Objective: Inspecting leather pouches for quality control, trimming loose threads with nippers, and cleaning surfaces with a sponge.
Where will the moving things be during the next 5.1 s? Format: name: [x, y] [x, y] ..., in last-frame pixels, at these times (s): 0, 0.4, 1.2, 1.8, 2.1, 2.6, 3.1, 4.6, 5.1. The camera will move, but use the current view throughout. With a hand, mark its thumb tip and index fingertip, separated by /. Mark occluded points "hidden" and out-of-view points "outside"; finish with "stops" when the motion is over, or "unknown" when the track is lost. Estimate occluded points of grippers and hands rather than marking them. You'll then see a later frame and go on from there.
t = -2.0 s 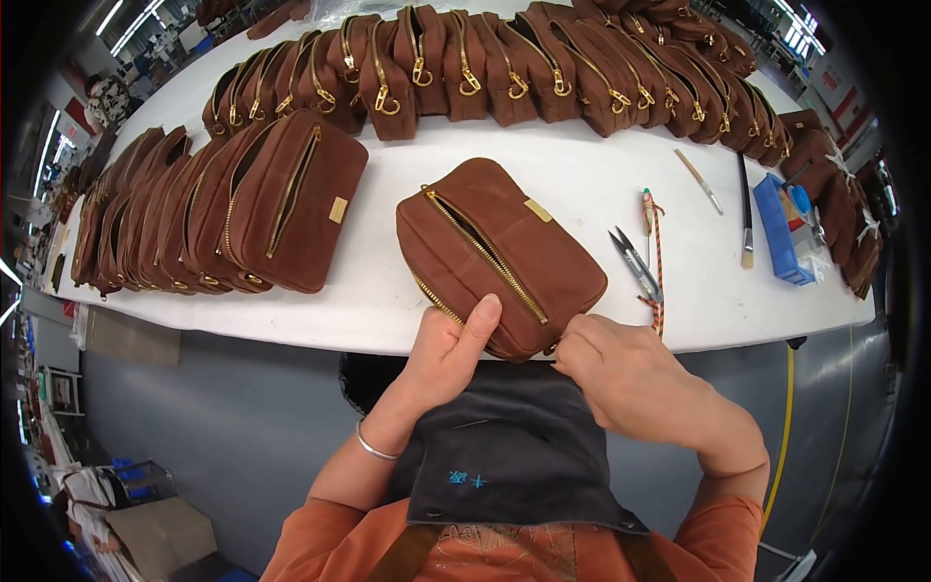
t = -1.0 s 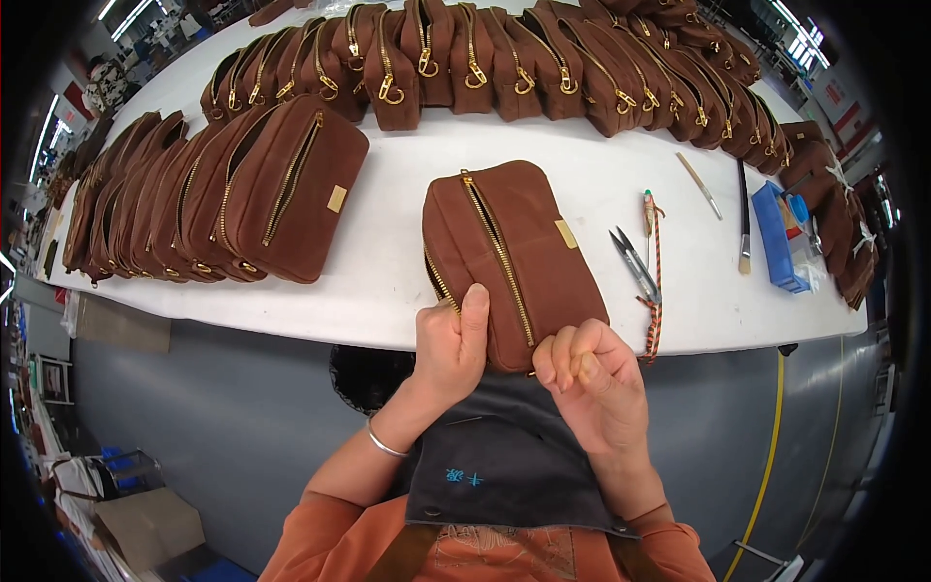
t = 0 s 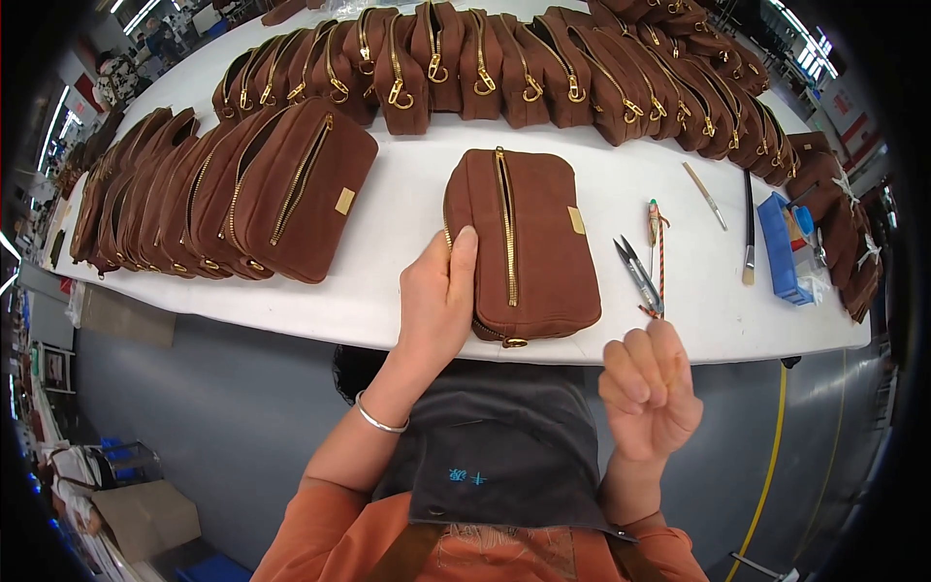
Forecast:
metal thread nippers with braided cord: [639, 274] [639, 274] [644, 279] [533, 350] [533, 349] [533, 342] [528, 339] [609, 272] [609, 272]
left hand: [474, 239]/[471, 253] [481, 342]/[492, 298] [484, 338]/[481, 327] [488, 346]/[484, 339] [489, 347]/[486, 341] [490, 345]/[487, 340] [494, 350]/[489, 346] [501, 289]/[481, 230] [512, 289]/[502, 229]
right hand: [686, 364]/[665, 379] [652, 330]/[643, 340] [654, 279]/[648, 265] [527, 367]/[541, 325] [527, 363]/[542, 326] [531, 354]/[545, 326] [546, 349]/[541, 334] [648, 251]/[646, 227] [550, 279]/[547, 265]

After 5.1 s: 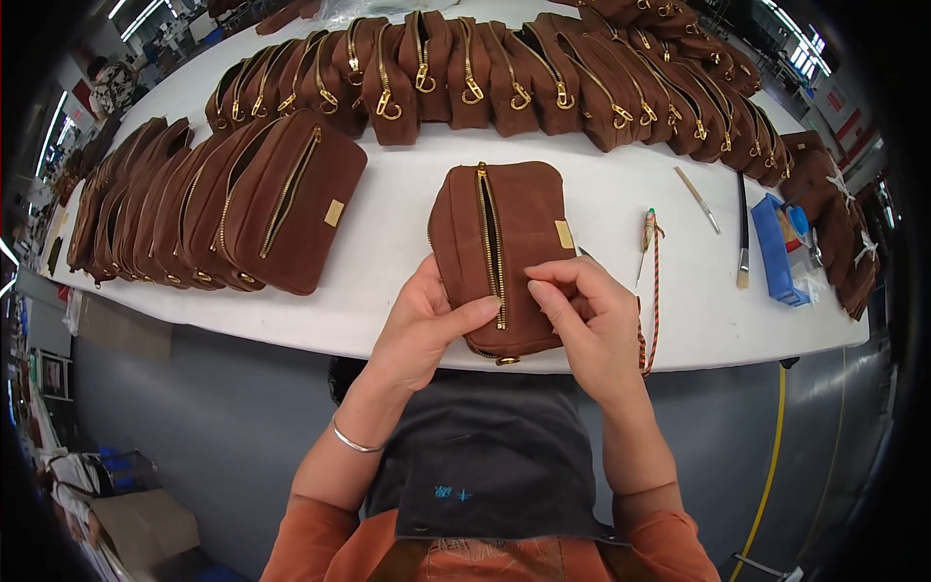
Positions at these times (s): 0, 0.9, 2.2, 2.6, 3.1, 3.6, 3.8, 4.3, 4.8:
small tan sponge: hidden hidden hidden hidden hidden [780, 235] [798, 236] [558, 289] [512, 297]
left hand: [498, 302]/[489, 243] [509, 322]/[487, 258] [469, 304]/[461, 248] [460, 299]/[453, 246] [460, 301]/[451, 246] [460, 303]/[458, 252] [466, 310]/[459, 258] [492, 317]/[479, 253] [497, 320]/[485, 253]
right hand: [537, 291]/[534, 278] [518, 306]/[526, 292] [781, 253]/[784, 253] [773, 252]/[771, 256] [778, 249]/[776, 249] [784, 245]/[784, 247] [800, 234]/[795, 235] [563, 283]/[568, 282] [508, 296]/[532, 297]

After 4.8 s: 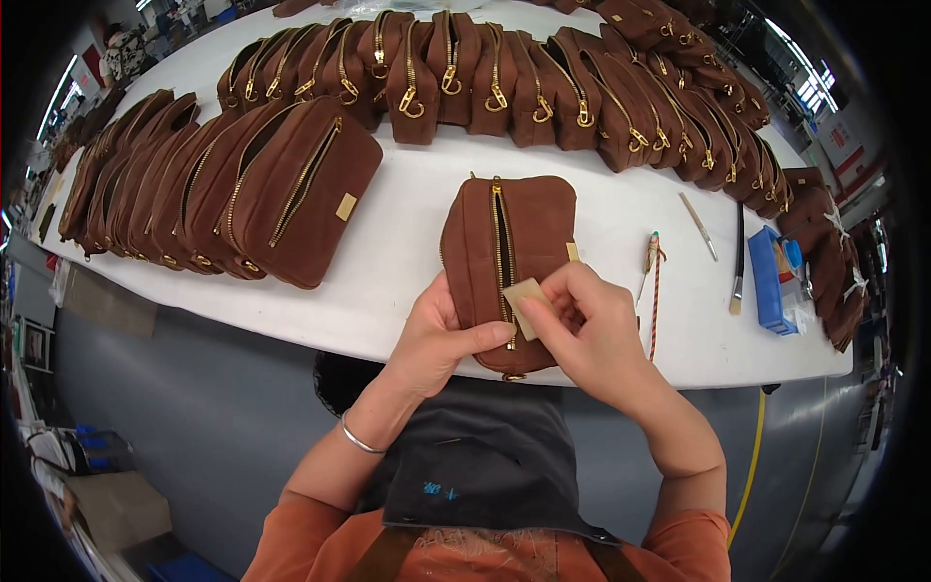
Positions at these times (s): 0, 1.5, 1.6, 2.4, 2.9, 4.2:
brown leather zip pouch: [509, 269] [515, 269] [513, 270] [513, 271] [520, 268] [589, 274]
small tan sponge: [527, 307] [535, 315] [537, 319] [578, 277] [704, 313] [702, 316]
left hand: [509, 328]/[499, 259] [513, 328]/[504, 259] [512, 328]/[504, 259] [512, 326]/[504, 256] [471, 217]/[492, 216] [498, 267]/[532, 289]
right hand: [523, 305]/[545, 308] [528, 303]/[546, 302] [531, 310]/[548, 308] [581, 271]/[590, 272] [707, 304]/[706, 306] [667, 266]/[667, 215]

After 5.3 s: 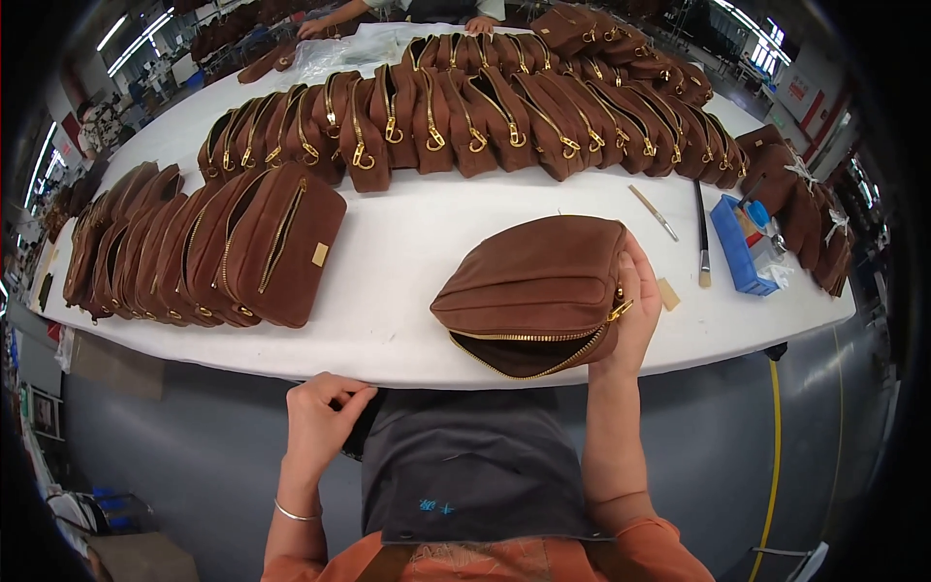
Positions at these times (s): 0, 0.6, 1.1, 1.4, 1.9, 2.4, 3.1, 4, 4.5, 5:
brown leather zip pouch: [534, 294] [488, 291] [462, 323] [458, 330] [460, 332] [453, 306] [455, 273] [455, 258] stops
metal thread nippers with braided cord: [557, 301] [557, 301] [557, 301] [557, 301] [557, 301] [557, 301] [565, 286] [502, 309] [499, 312] [498, 299]
left hand: [365, 394]/[357, 392] [507, 364]/[505, 328] [464, 421]/[463, 364] [422, 378]/[433, 334] [418, 369]/[436, 336] [408, 326]/[439, 307] [435, 299]/[468, 296] [458, 294]/[471, 270] [461, 291]/[473, 270] [457, 285]/[475, 271]
right hand: [629, 253]/[616, 230] [579, 300]/[589, 251] [564, 327]/[544, 301] [537, 318]/[527, 306] [536, 312]/[536, 316] [491, 378]/[493, 334] [566, 295]/[567, 274] [496, 325]/[494, 283] [498, 323]/[489, 290] [497, 322]/[484, 292]

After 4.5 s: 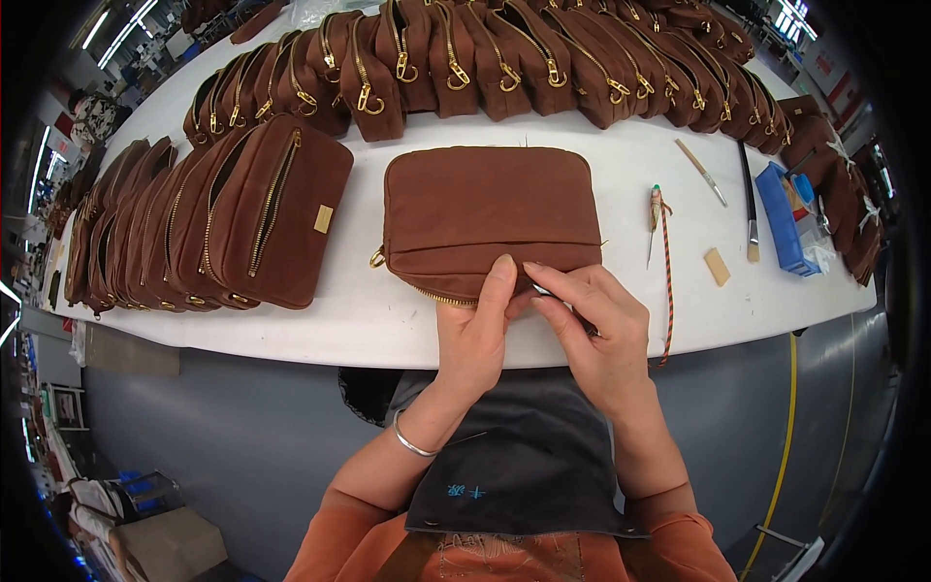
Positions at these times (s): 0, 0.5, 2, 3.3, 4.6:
brown leather zip pouch: [492, 224] [493, 224] [491, 228] [496, 220] [512, 250]
metal thread nippers with braided cord: [550, 294] [547, 276] [511, 388] [573, 340] [597, 338]
left hand: [498, 263]/[512, 235] [493, 255]/[514, 236] [443, 336]/[476, 320] [390, 224]/[389, 220] [368, 381]/[360, 367]
right hand: [542, 302]/[534, 262] [540, 299]/[527, 265] [491, 395]/[480, 326] [539, 349]/[532, 317] [566, 334]/[552, 330]

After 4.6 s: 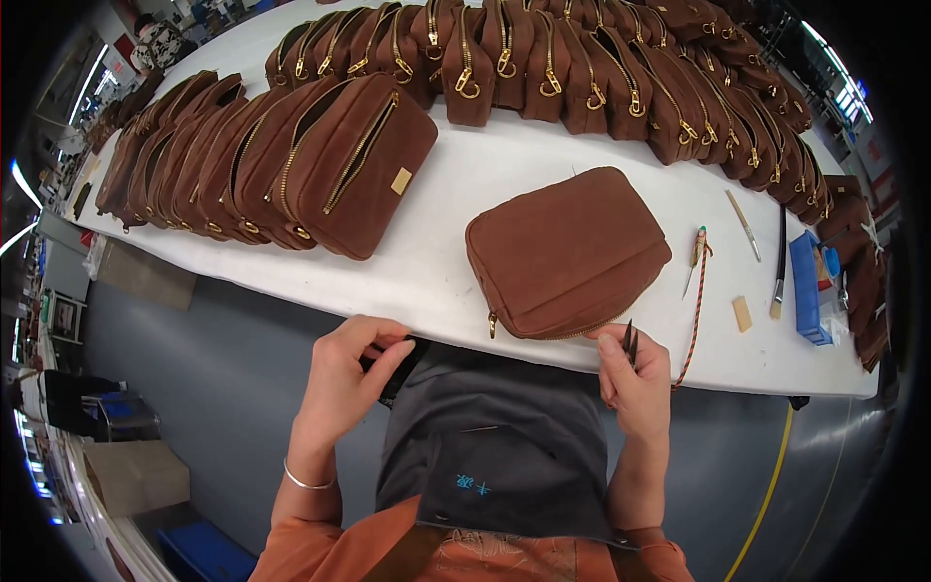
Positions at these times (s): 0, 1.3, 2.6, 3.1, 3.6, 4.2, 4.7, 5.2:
brown leather zip pouch: [569, 253] [591, 253] [598, 249] [602, 250] [604, 249] [600, 249] [598, 251] [583, 251]
metal thread nippers with braided cord: [630, 349] [664, 318] [672, 285] [675, 286] [677, 282] [676, 281] [680, 279] [677, 262]
left hand: [406, 346]/[400, 331] [514, 280]/[506, 280] [554, 253]/[550, 265] [565, 249]/[553, 267] [557, 250]/[545, 271] [550, 268]/[551, 244] [559, 257]/[554, 253] [507, 304]/[503, 305]
right hand: [603, 340]/[589, 335] [649, 308]/[633, 304] [667, 287]/[652, 273] [662, 291]/[646, 278] [662, 288]/[646, 272] [663, 287]/[646, 276] [665, 282]/[654, 264] [663, 262]/[657, 249]

